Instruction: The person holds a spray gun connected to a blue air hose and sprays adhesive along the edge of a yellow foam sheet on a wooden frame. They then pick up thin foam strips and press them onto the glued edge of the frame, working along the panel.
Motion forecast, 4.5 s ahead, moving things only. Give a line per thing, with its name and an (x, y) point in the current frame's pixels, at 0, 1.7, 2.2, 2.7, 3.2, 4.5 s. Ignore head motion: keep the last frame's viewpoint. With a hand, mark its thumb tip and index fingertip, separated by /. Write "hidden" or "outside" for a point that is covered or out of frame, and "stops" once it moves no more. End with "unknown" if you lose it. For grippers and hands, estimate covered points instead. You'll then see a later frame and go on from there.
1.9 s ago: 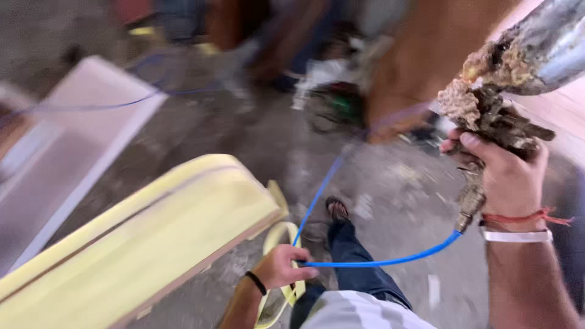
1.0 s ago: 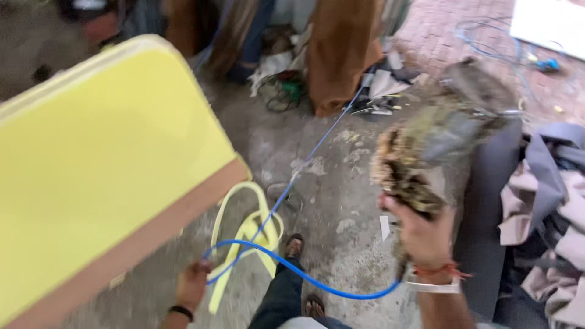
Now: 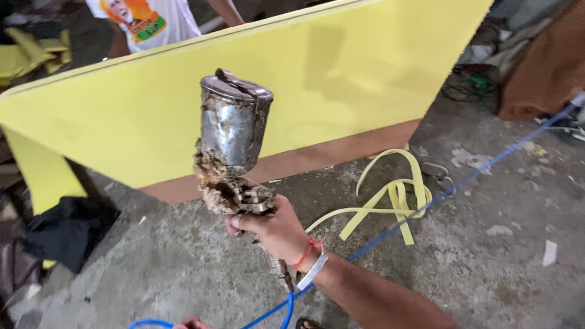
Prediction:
glue-crusted metal spray gun: (233, 169) (415, 156) (284, 92) (350, 59) (390, 26) outside
blue air hose: (274, 311) (306, 262) (194, 236) (239, 190) (266, 140) (341, 88)
left hand: (199, 275)/(212, 286) (275, 238)/(276, 237) (178, 243)/(179, 243) (188, 180)/(189, 180) (227, 117)/(227, 116) (304, 78)/(300, 76)
right hand: (236, 221)/(229, 199) (370, 182)/(379, 169) (262, 126)/(270, 117) (328, 89)/(334, 80) (364, 62)/(370, 55) (458, 3)/outside

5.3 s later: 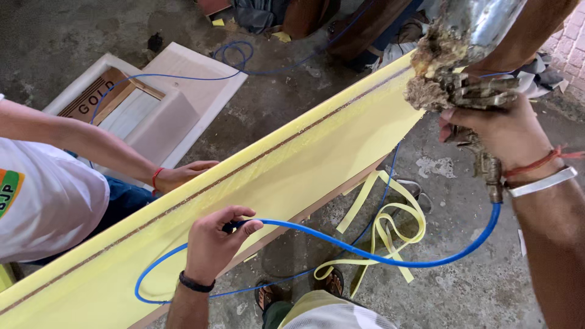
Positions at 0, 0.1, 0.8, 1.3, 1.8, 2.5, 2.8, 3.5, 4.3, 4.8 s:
glue-crusted metal spray gun: (460, 73) (460, 76) (442, 85) (385, 112) (386, 119) (324, 143) (332, 174) (404, 201) (154, 290) (105, 306)
blue air hose: (315, 234) (313, 233) (295, 246) (271, 267) (267, 269) (238, 288) (231, 304) outside outside outside
left hand: (260, 225)/(250, 214) (256, 228)/(246, 217) (235, 245)/(225, 233) (212, 251)/(203, 239) (211, 257)/(203, 242) (179, 275)/(172, 260) (180, 283)/(174, 268) (87, 248)/(62, 233) (58, 261)/(47, 260) (54, 267)/(46, 261)
right hand: (445, 109)/(449, 106) (445, 116)/(449, 112) (428, 121)/(428, 106) (378, 154)/(377, 140) (382, 163)/(384, 140) (321, 189)/(318, 168) (327, 215)/(330, 193) (382, 241)/(380, 227) outside/(149, 307) outside/(103, 327)

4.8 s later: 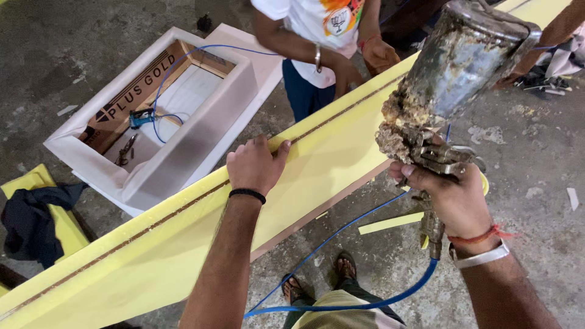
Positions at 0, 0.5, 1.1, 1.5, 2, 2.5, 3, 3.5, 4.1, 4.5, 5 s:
glue-crusted metal spray gun: (437, 114) (422, 87) (399, 59) (382, 88) (429, 77) (510, 48) (549, 29) (447, 68) (356, 93) (325, 120) (264, 125)
blue air hose: (338, 308) (362, 295) (354, 258) (310, 275) (326, 265) (364, 247) (381, 224) (354, 252) (293, 276) (277, 296) (258, 304)
left hand: (289, 143)/(265, 147) (274, 166)/(261, 148) (320, 284)/(315, 286) (236, 265)/(233, 265) (256, 253)/(253, 252) (295, 240)/(291, 240) (319, 228)/(314, 228) (285, 246)/(281, 239) (222, 280)/(217, 268) (207, 289)/(203, 276) (182, 316)/(176, 302)
right hand: (407, 168)/(406, 148) (407, 135)/(403, 116) (391, 92)/(387, 75) (383, 134)/(375, 113) (421, 123)/(419, 113) (486, 99)/(485, 91) (520, 74)/(520, 67) (445, 108)/(442, 97) (354, 132)/(352, 124) (335, 155)/(331, 148) (279, 162)/(271, 151)

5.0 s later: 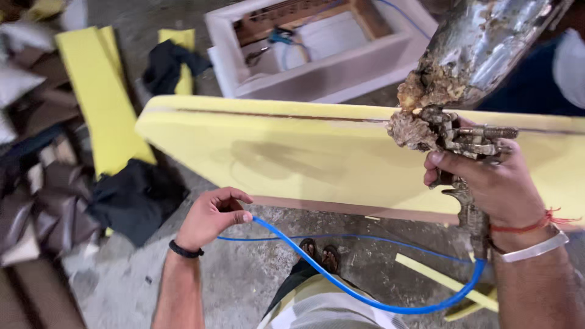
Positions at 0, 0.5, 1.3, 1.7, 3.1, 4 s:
glue-crusted metal spray gun: (452, 110) (469, 113) (379, 145) (343, 129) (210, 219) (46, 210)
blue air hose: (306, 257) (295, 248) (216, 242) (207, 239) (149, 200) (117, 161)
left hand: (248, 217)/(249, 204) (230, 212)/(230, 201) (174, 198)/(179, 188) (154, 199)/(159, 189) (153, 146)/(164, 143) (142, 116)/(151, 115)
right hand: (437, 156)/(434, 140) (440, 157)/(444, 142) (348, 186)/(359, 170) (317, 173)/(330, 148) (173, 236)/(192, 231) (39, 204)/(59, 203)

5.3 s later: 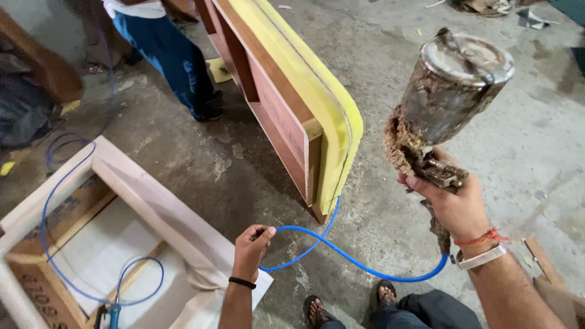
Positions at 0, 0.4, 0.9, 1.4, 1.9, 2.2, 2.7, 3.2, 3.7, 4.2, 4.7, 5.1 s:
glue-crusted metal spray gun: (434, 133) (418, 98) (439, 99) (454, 149) (435, 180) (454, 192) (436, 199) (419, 210) (401, 218) (408, 229) (411, 244) (386, 248)
blue air hose: (324, 240) (329, 236) (339, 236) (340, 251) (333, 262) (333, 263) (342, 275) (342, 290) (341, 295) (334, 294) (332, 299) (327, 307)
left hand: (272, 227)/(273, 229) (259, 237)/(259, 242) (267, 247)/(267, 251) (273, 247)/(273, 254) (278, 250)/(276, 254) (271, 252)/(271, 259) (288, 273)/(288, 280) (286, 299)/(290, 307) (289, 300)/(295, 309) (281, 293)/(287, 301) (277, 297)/(283, 304) (282, 302)/(286, 309)
right hand: (410, 178)/(411, 152) (402, 150)/(405, 124) (417, 152)/(419, 131) (424, 195)/(426, 180) (413, 220)/(418, 204) (420, 225)/(425, 213) (413, 236)/(414, 224) (402, 241)/(404, 231) (390, 246)/(392, 238) (388, 257)/(391, 249) (386, 266)/(388, 261) (372, 271)/(377, 261)

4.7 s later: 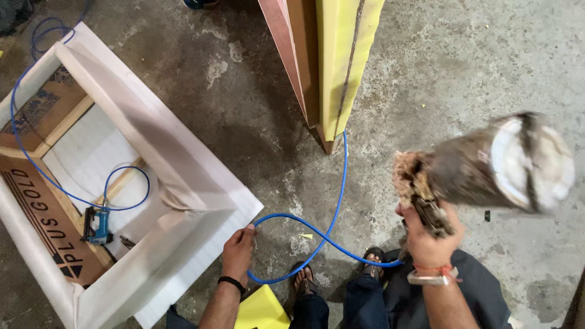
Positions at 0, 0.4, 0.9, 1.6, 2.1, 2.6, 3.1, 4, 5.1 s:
glue-crusted metal spray gun: (457, 181) (411, 182) (400, 189) (435, 193) (415, 190) (494, 159) outside hidden outside
blue air hose: (323, 236) (315, 243) (311, 254) (315, 245) (313, 254) (321, 227) (337, 184) (550, 104) outside
left hand: (252, 224)/(260, 232) (259, 230)/(264, 238) (259, 246)/(262, 251) (251, 235)/(256, 241) (257, 243)/(264, 249) (255, 217)/(263, 226) (255, 192)/(270, 205) (514, 117)/(499, 118) outside
right hand: (407, 207)/(412, 200) (383, 209)/(393, 198) (378, 216)/(390, 205) (396, 222)/(404, 215) (387, 224)/(400, 210) (434, 208)/(444, 193) (530, 73)/(551, 17) outside outside

